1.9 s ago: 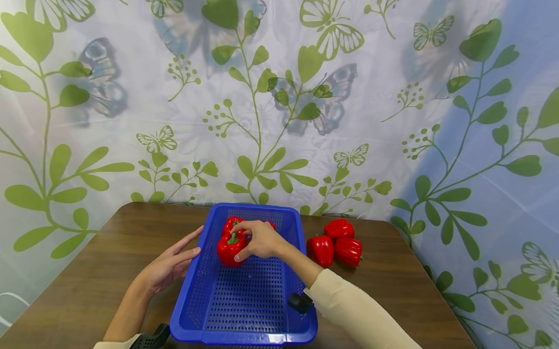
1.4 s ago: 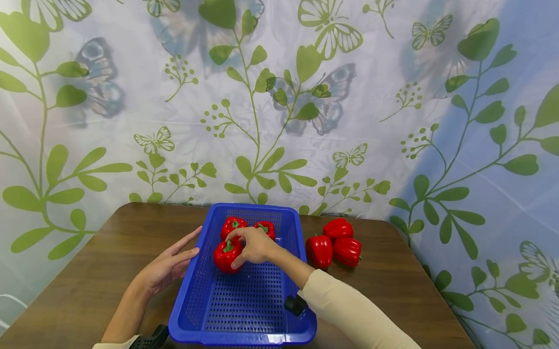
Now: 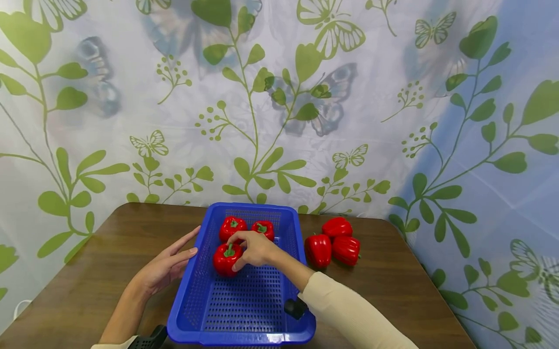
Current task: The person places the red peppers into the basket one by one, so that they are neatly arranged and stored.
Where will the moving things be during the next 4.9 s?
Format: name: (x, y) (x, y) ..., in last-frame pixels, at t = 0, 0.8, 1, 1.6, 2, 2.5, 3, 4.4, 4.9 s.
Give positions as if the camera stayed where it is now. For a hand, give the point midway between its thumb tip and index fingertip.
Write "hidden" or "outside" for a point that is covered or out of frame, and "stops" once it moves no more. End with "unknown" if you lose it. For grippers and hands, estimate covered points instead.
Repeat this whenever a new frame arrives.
right hand: (234, 259) (234, 261) (234, 261) (235, 256) (247, 244) (277, 227) (311, 227) (323, 242) (322, 242)

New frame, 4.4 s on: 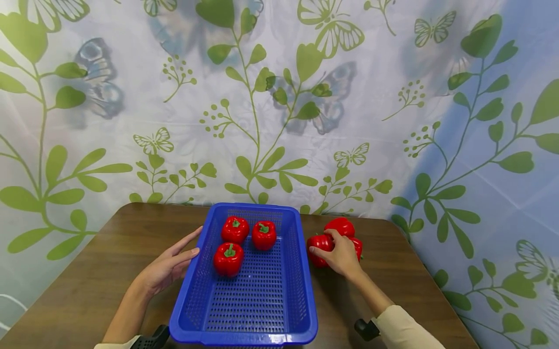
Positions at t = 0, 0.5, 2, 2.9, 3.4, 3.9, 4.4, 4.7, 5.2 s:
red bell pepper: (320, 249) (320, 248) (323, 236) (321, 226) (314, 218) (302, 221) (288, 236) (281, 245) (271, 251)
right hand: (323, 240) (322, 241) (329, 229) (325, 218) (317, 213) (305, 218) (289, 233) (283, 242) (275, 249)

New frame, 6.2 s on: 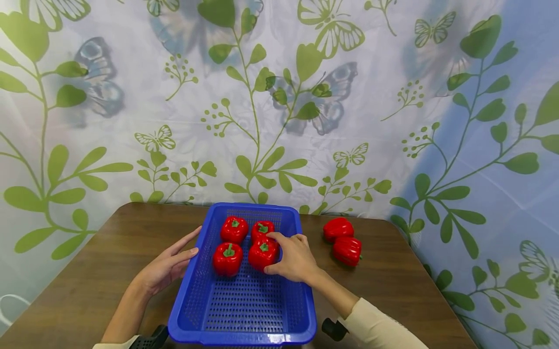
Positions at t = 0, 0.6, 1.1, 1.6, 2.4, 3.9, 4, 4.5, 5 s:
right hand: (269, 253) (268, 257) (270, 258) (270, 255) (269, 255) (312, 225) (317, 225) (342, 228) (353, 240)

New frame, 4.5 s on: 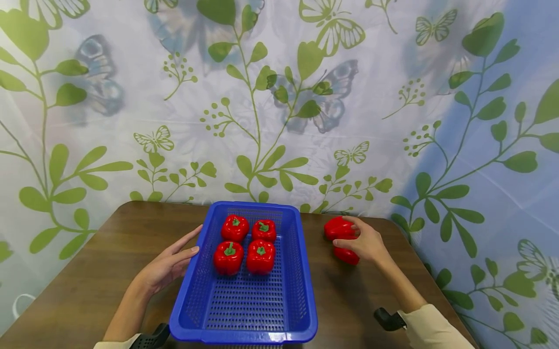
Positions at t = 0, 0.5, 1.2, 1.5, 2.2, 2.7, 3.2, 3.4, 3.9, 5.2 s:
red bell pepper: (347, 253) (347, 253) (348, 248) (348, 248) (348, 250) (348, 244) (344, 233) (341, 230) (330, 226) (258, 241)
right hand: (344, 229) (355, 241) (358, 250) (358, 250) (358, 249) (354, 239) (348, 226) (345, 223) (330, 219) (252, 240)

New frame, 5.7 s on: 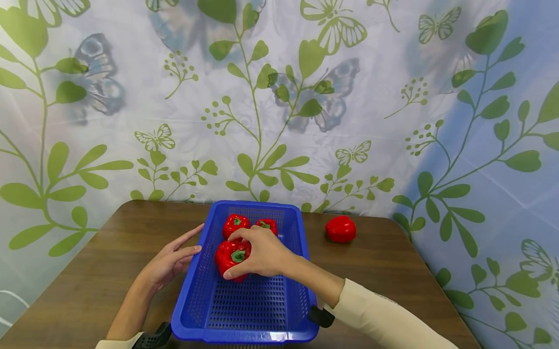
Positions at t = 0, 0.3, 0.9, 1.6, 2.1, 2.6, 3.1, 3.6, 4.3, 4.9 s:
red bell pepper: (235, 261) (228, 272) (223, 284) (222, 288) (224, 290) stops
right hand: (228, 258) (220, 271) (215, 287) (215, 292) (221, 293) (225, 294) (224, 292) (228, 279) (262, 241) (304, 223)

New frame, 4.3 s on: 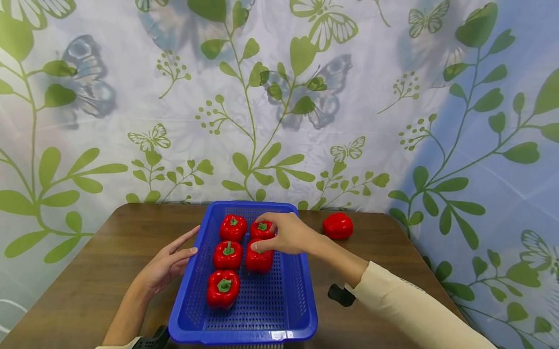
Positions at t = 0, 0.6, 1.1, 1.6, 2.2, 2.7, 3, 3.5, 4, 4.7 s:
right hand: (258, 237) (300, 219) (331, 209) (347, 206) (351, 213) (352, 215) (352, 216) (352, 218) (350, 218) (346, 217)

